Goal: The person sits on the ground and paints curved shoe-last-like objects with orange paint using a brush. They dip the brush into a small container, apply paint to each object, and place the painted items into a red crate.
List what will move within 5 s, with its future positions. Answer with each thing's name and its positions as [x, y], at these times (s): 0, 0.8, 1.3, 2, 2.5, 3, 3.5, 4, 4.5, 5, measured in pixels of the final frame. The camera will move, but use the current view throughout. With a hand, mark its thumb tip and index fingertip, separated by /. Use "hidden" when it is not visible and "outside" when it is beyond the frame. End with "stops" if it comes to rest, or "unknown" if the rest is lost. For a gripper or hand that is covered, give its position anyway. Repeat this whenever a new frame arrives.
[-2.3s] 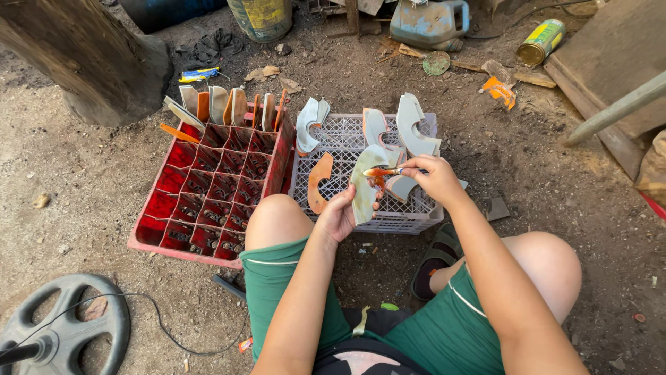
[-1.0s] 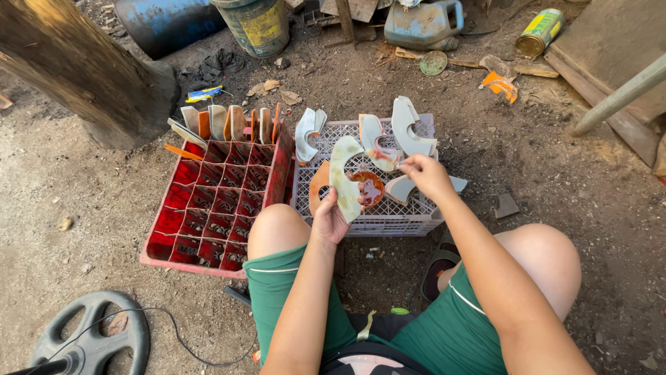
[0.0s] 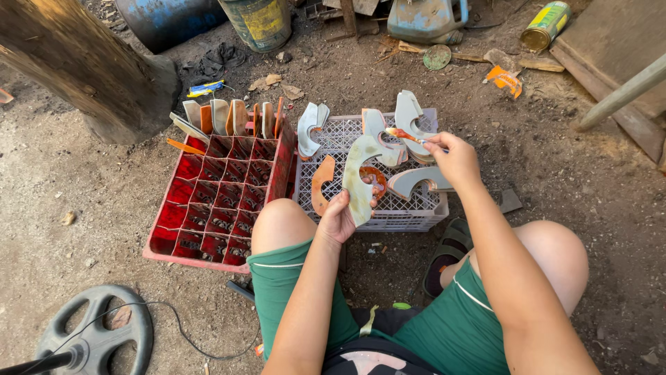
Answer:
orange-stained toothbrush: [414, 140] [407, 143] [379, 178] [392, 177] [398, 187] [393, 204] [390, 192] [398, 176] stops
left hand: [343, 190]/[365, 181] [337, 184]/[358, 174] [341, 181]/[363, 176] [344, 184]/[365, 175] [339, 179]/[356, 170] [342, 180]/[362, 174] stops
right hand: [424, 148]/[427, 144] [420, 154]/[421, 150] [391, 183]/[392, 176] [403, 180]/[401, 173] [408, 190]/[403, 187] [405, 200]/[401, 196] [399, 193]/[398, 187] [413, 179]/[410, 174] [417, 181]/[413, 176] [409, 183]/[406, 177]

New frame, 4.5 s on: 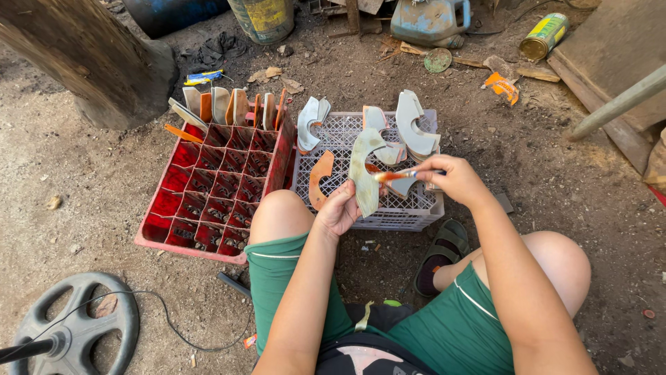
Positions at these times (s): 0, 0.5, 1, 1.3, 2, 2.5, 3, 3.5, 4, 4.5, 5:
pale greenish curved piece: [361, 171] [357, 170] [358, 170] [364, 178] [363, 176] [337, 164] [247, 173] [237, 175] [209, 158] [166, 149] [170, 144]
orange-stained toothbrush: [404, 175] [399, 175] [406, 160] [392, 159] [391, 162] [398, 141] [374, 189] stops
left hand: [350, 181]/[370, 174] [348, 180]/[366, 173] [350, 181]/[367, 173] [355, 187]/[372, 178] [352, 185]/[371, 178] [328, 179]/[348, 168] [236, 180]/[258, 159] [225, 183]/[245, 162] [201, 168]/[217, 141] [168, 164]/[175, 139] [179, 164]/[186, 146]
right hand: [418, 180]/[414, 175] [410, 182]/[407, 176] [420, 170]/[415, 167] [404, 167]/[402, 166] [406, 163]/[404, 159] [410, 155]/[407, 153] [379, 192]/[383, 181] [372, 186]/[377, 168] [232, 152]/[229, 133] [164, 137]/[163, 123] [167, 137]/[165, 123]

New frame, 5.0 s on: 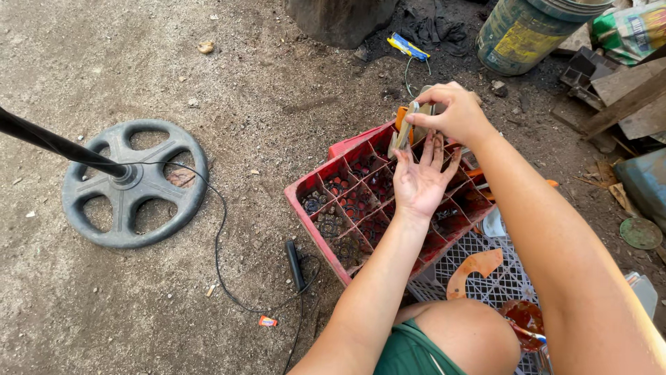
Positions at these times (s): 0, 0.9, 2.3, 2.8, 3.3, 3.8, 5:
orange-stained toothbrush: [531, 334] [531, 334] [534, 324] [545, 330] [540, 329] [525, 308] [539, 293]
orange curved piece: [469, 266] [469, 266] [486, 258] [490, 263] [504, 271] [511, 260] [504, 254]
left hand: [393, 152]/[411, 138] [376, 152]/[377, 140] [473, 274]/[469, 252] [467, 272]/[461, 256] [490, 278]/[482, 264] [489, 274]/[485, 261] [490, 269]/[486, 254]
right hand: [412, 123]/[419, 106] [403, 127]/[393, 99] [546, 338]/[550, 329] [558, 342]/[553, 326] [546, 343]/[550, 340] [531, 319]/[533, 319] [535, 320]/[528, 318]

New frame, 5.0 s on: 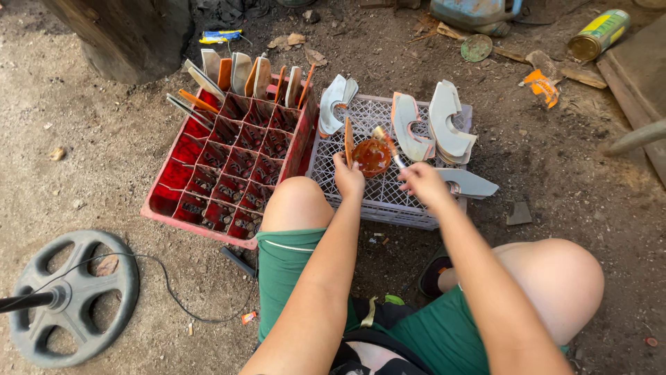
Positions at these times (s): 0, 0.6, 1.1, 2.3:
orange curved piece: [349, 145] [339, 142] [361, 104] [376, 120]
left hand: [357, 162]/[346, 154] [346, 162]/[337, 157] [343, 113]/[346, 120] [355, 123]/[354, 135]
right hand: [406, 172]/[404, 175] [385, 172]/[381, 173] [395, 167]/[398, 153] [403, 164]/[406, 161]

